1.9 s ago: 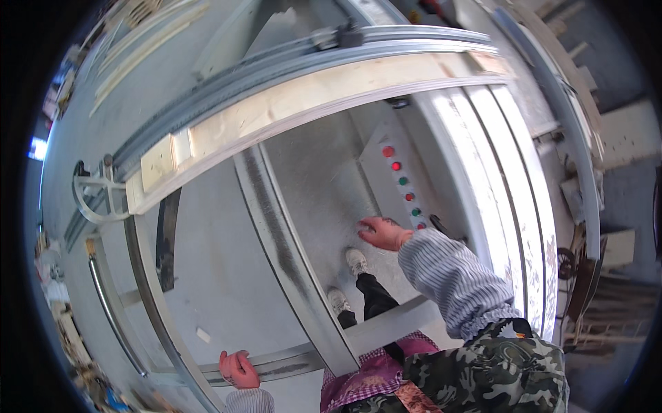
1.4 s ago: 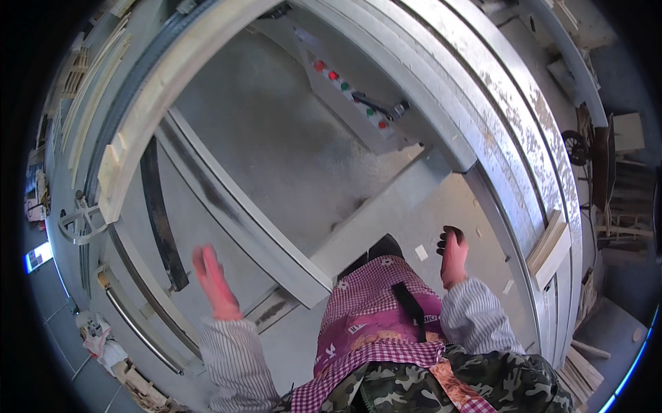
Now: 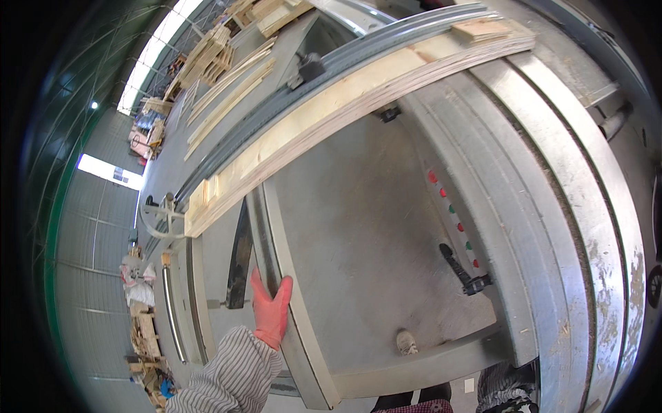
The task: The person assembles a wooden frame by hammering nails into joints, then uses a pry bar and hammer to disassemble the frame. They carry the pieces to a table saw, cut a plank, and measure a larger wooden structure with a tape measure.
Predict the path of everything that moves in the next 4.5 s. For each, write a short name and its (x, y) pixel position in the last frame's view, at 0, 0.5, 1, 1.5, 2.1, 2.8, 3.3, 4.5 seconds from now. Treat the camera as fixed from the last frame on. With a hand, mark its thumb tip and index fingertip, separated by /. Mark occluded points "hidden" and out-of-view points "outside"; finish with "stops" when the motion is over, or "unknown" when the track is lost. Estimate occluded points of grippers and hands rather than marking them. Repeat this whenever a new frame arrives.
wooden plank with attached blocks: (346, 98) (346, 98) (346, 98) (330, 143) (352, 129) (359, 124) (359, 121) (365, 122)
metal sliding saw table with fence: (331, 206) (347, 215) (361, 232) (350, 221) (356, 213) (351, 206) (357, 204) (358, 203)
left hand: (287, 280)/(259, 265) (300, 274)/(267, 264) (294, 221)/(273, 228) (266, 184)/(265, 206) (253, 195)/(256, 206) (253, 194)/(263, 202) stops
right hand: (496, 298)/(486, 298) (459, 363)/(458, 363) (435, 286)/(428, 261) (384, 125)/(359, 72) (356, 134)/(343, 86) stops

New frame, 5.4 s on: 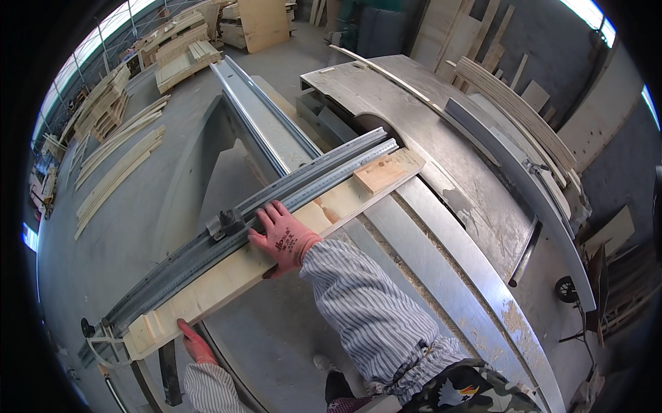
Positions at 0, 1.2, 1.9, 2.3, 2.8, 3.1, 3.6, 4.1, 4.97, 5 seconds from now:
wooden plank with attached blocks: (269, 250) (266, 251) (251, 266) (242, 277) (240, 272) (254, 303) (296, 368) (320, 398) (308, 398) (308, 397)
metal sliding saw table with fence: (271, 315) (272, 315) (269, 336) (261, 338) (256, 330) (263, 337) stops
left hand: (178, 320)/(185, 318) (188, 321)/(190, 320) (187, 325)/(194, 326) (181, 326)/(195, 331) (180, 321)/(187, 323) (198, 352)/(204, 350) outside/(216, 407) outside outside outside
right hand: (270, 273)/(253, 229) (276, 268)/(256, 224) (280, 273)/(264, 229) (291, 265)/(272, 223) (298, 270)/(271, 222) (311, 288)/(283, 244) (328, 372)/(310, 337) outside/(316, 388) outside outside

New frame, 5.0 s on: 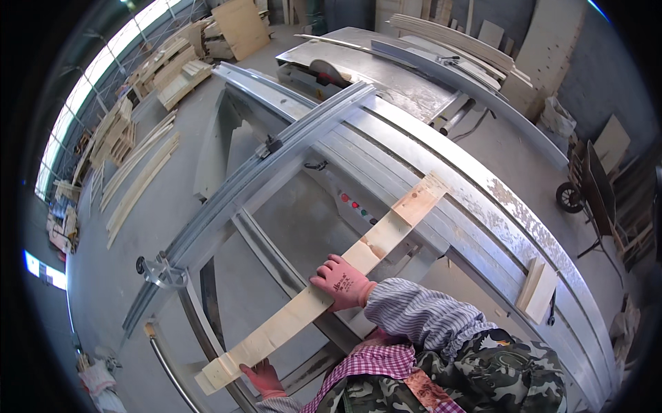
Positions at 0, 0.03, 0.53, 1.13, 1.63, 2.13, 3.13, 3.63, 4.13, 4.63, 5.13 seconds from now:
wooden plank with attached blocks: (336, 281) (336, 280) (339, 269) (342, 261) (349, 259) (349, 268) (330, 275) (278, 331) (266, 341) (313, 288) (265, 336)
left hand: (238, 367)/(247, 353) (238, 366)/(247, 353) (243, 365)/(248, 369) (296, 331)/(272, 321) (310, 323)/(277, 301) (327, 323)/(287, 303) (339, 303)/(303, 288) (221, 388)/(213, 390) (218, 390)/(219, 384) (225, 403)/(225, 395) (214, 380)/(213, 371)
right hand: (331, 308)/(314, 280) (330, 308)/(315, 281) (332, 311)/(312, 287) (433, 221)/(439, 206) (439, 194)/(436, 191) (444, 198)/(446, 197) (446, 168)/(451, 170) (352, 228)/(345, 211) (312, 291)/(309, 278) (302, 290)/(316, 272) (305, 277)/(318, 264)

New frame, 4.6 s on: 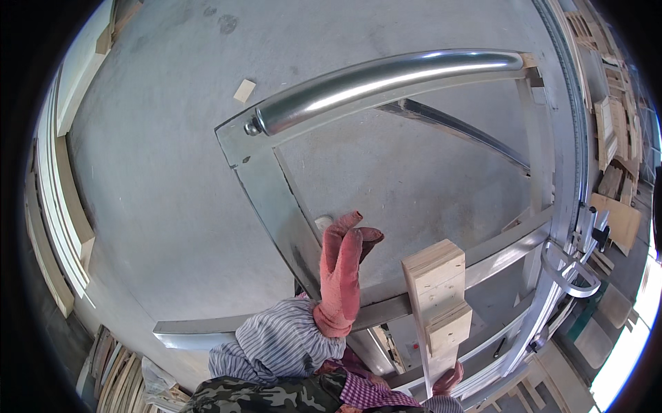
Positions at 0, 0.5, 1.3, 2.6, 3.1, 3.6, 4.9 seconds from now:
wooden plank with attached blocks: (442, 356) (441, 349) (355, 393) (65, 220) (68, 84) hidden hidden
left hand: (350, 234)/(361, 217) (420, 252)/(432, 240) (220, 349)/(232, 334) unknown
right hand: (451, 369)/(450, 361) (454, 358)/(451, 350) (394, 370)/(400, 366) (93, 228)/(112, 232) (92, 92)/(107, 103) outside unknown

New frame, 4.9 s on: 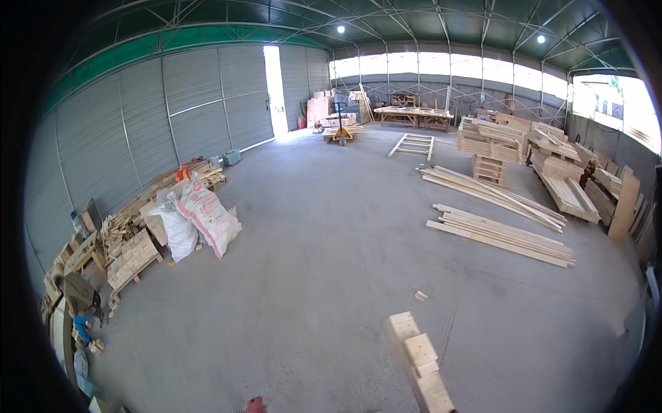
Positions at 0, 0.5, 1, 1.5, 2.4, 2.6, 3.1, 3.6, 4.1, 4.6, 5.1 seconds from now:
wooden plank with attached blocks: (431, 387) (432, 299) (418, 256) (415, 216) (398, 188) (396, 181) (389, 170) (390, 158) (391, 151) (389, 147) (388, 138)
left hand: (262, 395)/(265, 398) (291, 354)/(292, 361) (323, 248)/(323, 252) (322, 252)/(322, 257) (332, 191)/(332, 195) (333, 196)/(333, 199) (335, 171)/(336, 174) (340, 164)/(339, 166) (344, 161)/(343, 161) (353, 141)/(353, 144) (357, 144)/(357, 146)
right hand: outside (405, 309)/(414, 320) (408, 253)/(414, 267) (404, 214)/(409, 226) (400, 185)/(403, 194) (399, 177)/(402, 186) (391, 166)/(393, 175) (392, 154)/(394, 162) (390, 148)/(391, 155) (389, 145)/(390, 151) (389, 135)/(390, 140)

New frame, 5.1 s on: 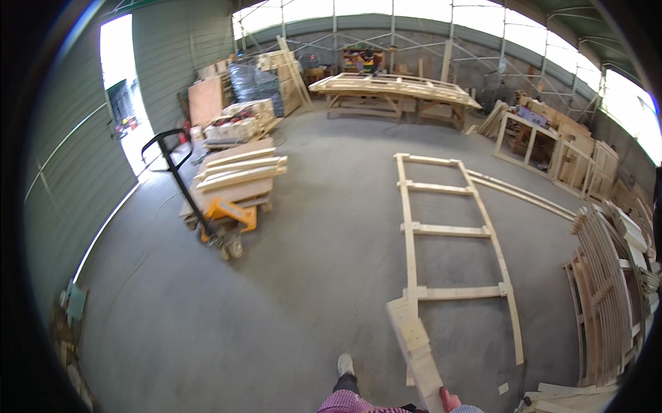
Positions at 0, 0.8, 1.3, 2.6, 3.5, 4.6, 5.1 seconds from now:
wooden plank with attached blocks: (426, 377) (397, 225) (369, 185) (382, 116) (406, 103) (426, 89) (416, 85)
left hand: outside (300, 257)/(301, 267) (309, 188)/(313, 198) (343, 106)/(346, 113) (379, 96)/(381, 102) (400, 86)/(400, 90) (399, 81)/(395, 80)
right hand: (433, 379)/(435, 391) (410, 225)/(414, 243) (384, 177)/(390, 188) (379, 109)/(384, 118) (405, 99)/(409, 105) (427, 89)/(432, 92) (414, 83)/(418, 87)

